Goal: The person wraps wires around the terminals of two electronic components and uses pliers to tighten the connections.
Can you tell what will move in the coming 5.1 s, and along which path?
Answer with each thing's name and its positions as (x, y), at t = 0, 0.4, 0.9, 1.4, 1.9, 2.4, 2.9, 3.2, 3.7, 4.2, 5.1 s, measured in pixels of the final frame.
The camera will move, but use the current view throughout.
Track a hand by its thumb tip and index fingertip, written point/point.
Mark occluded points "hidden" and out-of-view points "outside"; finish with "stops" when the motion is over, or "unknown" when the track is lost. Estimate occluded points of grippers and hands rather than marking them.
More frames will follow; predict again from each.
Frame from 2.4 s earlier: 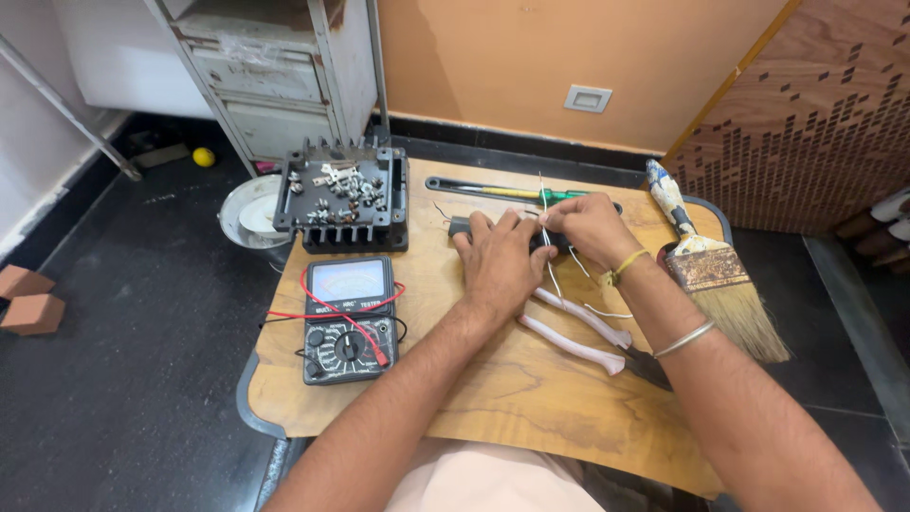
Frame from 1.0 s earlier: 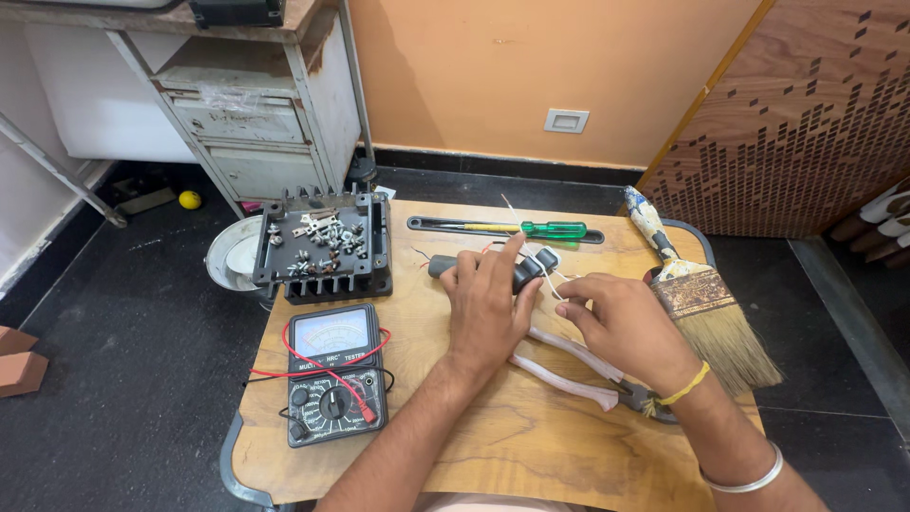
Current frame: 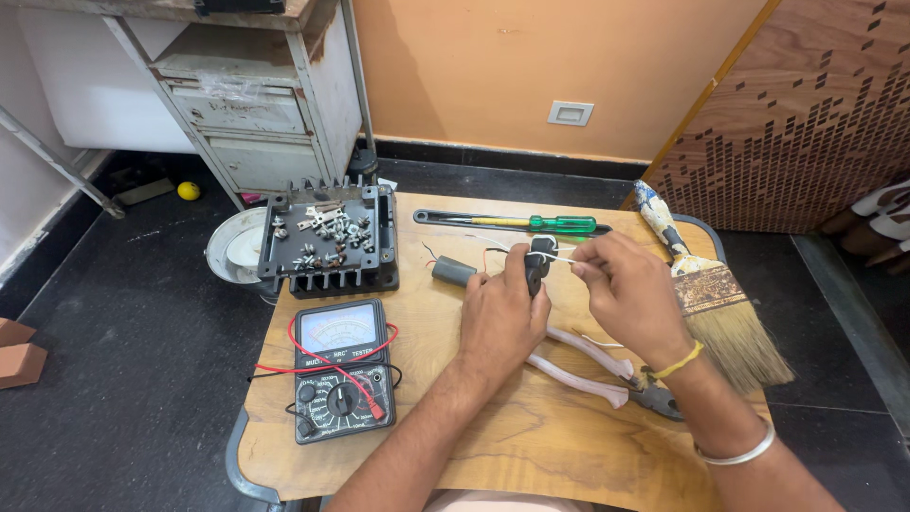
black components wrapped with white wire: (539, 260) (546, 259) (545, 264) (547, 265) (541, 262) (541, 269) (564, 282) (563, 285) (568, 284) (578, 301) (590, 298)
left hand: (543, 292)/(525, 247) (549, 292)/(536, 243) (552, 293)/(533, 248) (552, 294)/(534, 246) (546, 289)/(525, 237) (544, 297)/(531, 243) (561, 312)/(557, 258) (564, 316)/(560, 257) (565, 317)/(564, 257) (573, 333)/(578, 277) (578, 340)/(588, 282)
right hand: (581, 270)/(582, 266) (573, 246)/(570, 242) (574, 242)/(574, 236) (568, 260)/(573, 266) (562, 264)/(574, 271) (567, 288)/(568, 268) (584, 304)/(585, 286) (581, 306)/(593, 297) (588, 303)/(588, 295) (594, 325)/(570, 257) (605, 300)/(585, 263)

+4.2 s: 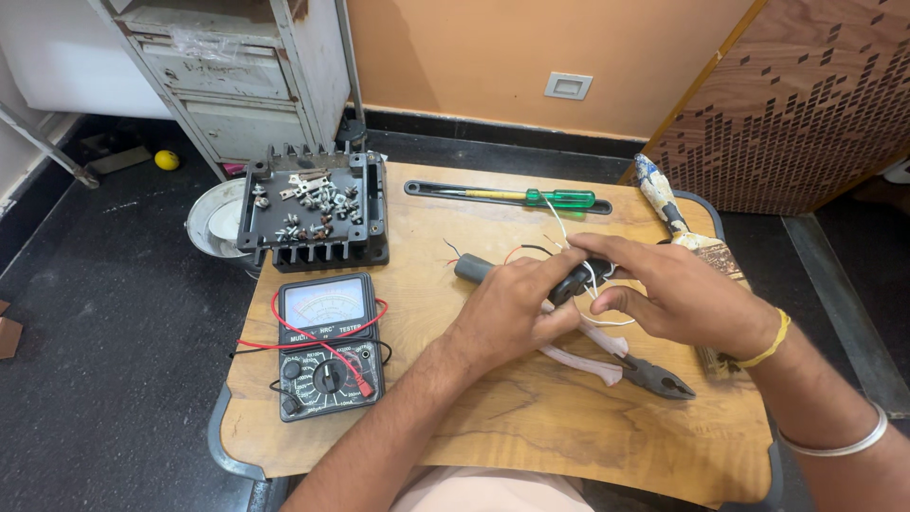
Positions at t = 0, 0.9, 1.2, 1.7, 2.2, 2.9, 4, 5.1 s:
black components wrapped with white wire: (579, 279) (591, 276) (595, 277) (585, 281) (578, 284) (583, 277) (579, 282) (534, 246)
pink-handled pliers: (616, 363) (616, 363) (616, 363) (616, 363) (616, 363) (616, 363) (616, 363) (572, 335)
left hand: (573, 313)/(580, 254) (577, 320)/(591, 260) (572, 308)/(593, 268) (574, 318)/(586, 256) (574, 314)/(583, 256) (571, 310)/(569, 264) (585, 303)/(563, 274) (524, 265)/(511, 239)
right hand: (594, 305)/(572, 233) (608, 278)/(587, 240) (597, 299)/(572, 270) (597, 299)/(609, 248) (591, 299)/(603, 271) (597, 296)/(611, 257) (599, 288)/(605, 269) (585, 372)/(566, 295)

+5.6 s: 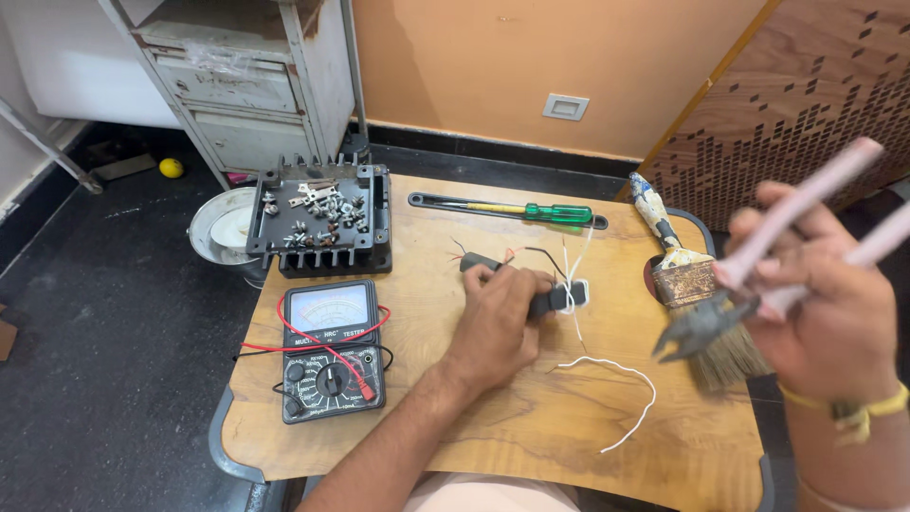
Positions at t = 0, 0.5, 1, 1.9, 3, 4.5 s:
black components wrapped with white wire: (560, 297) (573, 312) (569, 314) stops
pink-handled pliers: (761, 284) (641, 221) (603, 211) (588, 208) (582, 205) (561, 195)
left hand: (538, 311)/(545, 287) (553, 330)/(556, 306) (548, 327)/(550, 311) (548, 329)/(543, 298) (565, 319)/(563, 286) (576, 328)/(574, 311)
right hand: (765, 270)/(767, 208) (659, 204)/(649, 146) (604, 195)/(582, 159) (582, 181)/(584, 160) (573, 176)/(583, 157) (557, 164)/(565, 155)

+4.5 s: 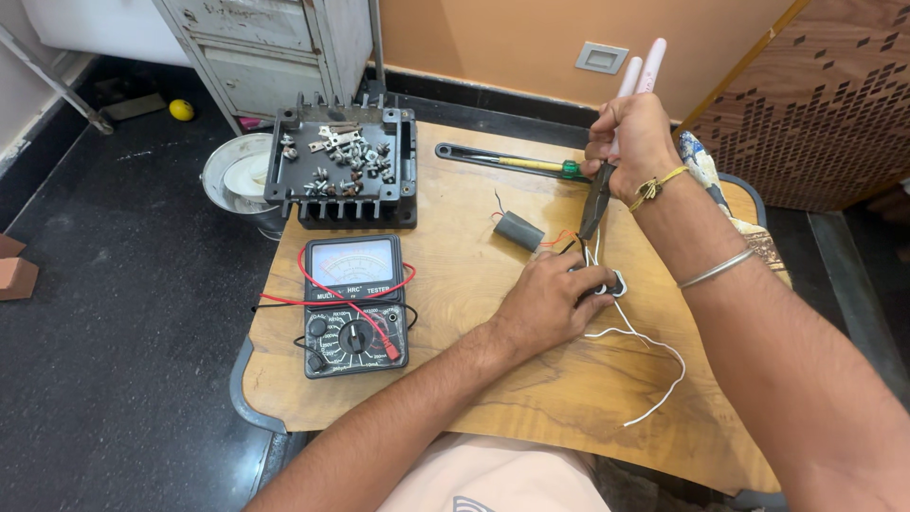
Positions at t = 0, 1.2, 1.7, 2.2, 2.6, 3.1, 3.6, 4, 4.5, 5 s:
black components wrapped with white wire: (601, 283) (592, 270) (586, 264) (594, 273) (590, 272) (595, 273) (610, 300) stops
pink-handled pliers: (614, 154) (667, 240) (648, 229) (682, 289) stops
left hand: (612, 301)/(611, 283) (598, 288)/(572, 253) (602, 284)/(567, 259) (595, 289)/(579, 266) (600, 289)/(577, 261) (593, 289)/(584, 257) (589, 309)/(592, 281) (583, 313)/(589, 284) stops
right hand: (602, 121)/(612, 112) (611, 242)/(674, 214) (616, 239)/(665, 221) (610, 217)/(606, 200) (620, 223)/(609, 199) (621, 252)/(619, 221) (635, 240)/(612, 231) (623, 211)/(610, 265) (613, 202)/(605, 287) (615, 200)/(608, 290)

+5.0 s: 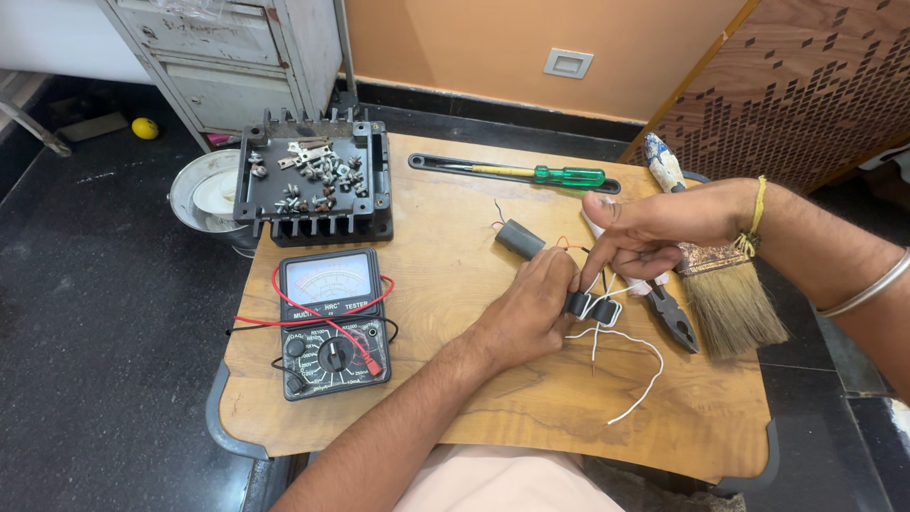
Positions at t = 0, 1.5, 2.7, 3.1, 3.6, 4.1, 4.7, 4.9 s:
black components wrapped with white wire: (593, 307) (599, 301) (593, 288) (589, 287) (588, 290) (583, 285) stops
left hand: (563, 312)/(566, 286) (576, 312)/(577, 283) (588, 300)/(590, 268) (575, 294)/(588, 270) (574, 298)/(584, 268) (567, 294)/(579, 265) (569, 290)/(571, 260) (573, 297)/(579, 263)
right hand: (590, 202)/(589, 290) (609, 268)/(613, 261) (606, 264)/(606, 249) (603, 258)/(598, 250) (593, 268)/(595, 265) (586, 264)/(586, 261) (584, 265)/(582, 266) (590, 268)/(586, 269)

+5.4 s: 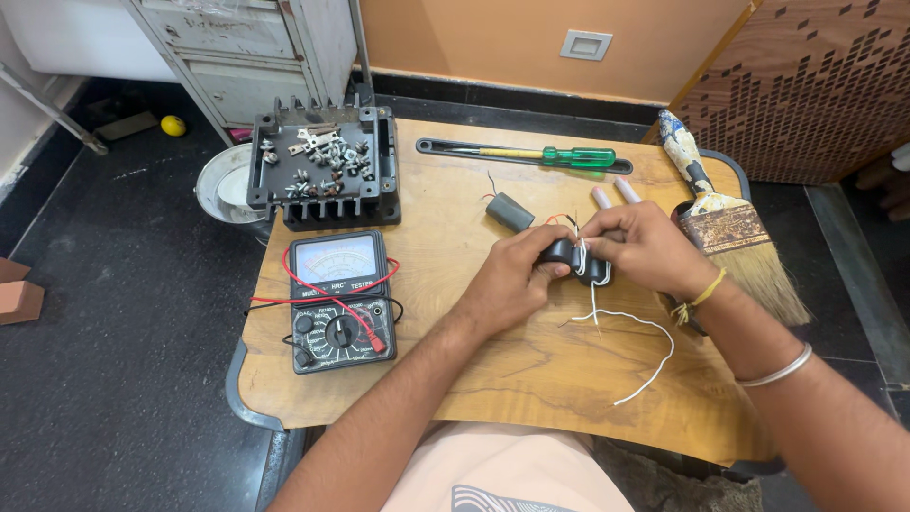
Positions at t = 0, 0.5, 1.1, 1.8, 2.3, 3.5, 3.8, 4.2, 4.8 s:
black components wrapped with white wire: (577, 260) (573, 259) (566, 239) (558, 230) (554, 226) (530, 223) (525, 222) (552, 220) (554, 191)
pink-handled pliers: (654, 259) (654, 259) (652, 257) (771, 227) (726, 235) (647, 212) (608, 239) (585, 306) (538, 326)
left hand: (564, 271)/(570, 237) (564, 273)/(568, 238) (558, 251)/(556, 219) (552, 241)/(539, 216) (555, 237)/(537, 212) (536, 225)/(522, 208) (528, 221)/(513, 210) (522, 196)/(542, 223) (527, 157)/(540, 170)
right hand: (582, 247)/(578, 244) (598, 259)/(584, 246) (625, 275)/(675, 229) (795, 211)/(784, 153) (761, 215)/(804, 133) (660, 204)/(739, 135) (611, 225)/(673, 209) (576, 290)/(616, 302) (505, 380)/(526, 380)

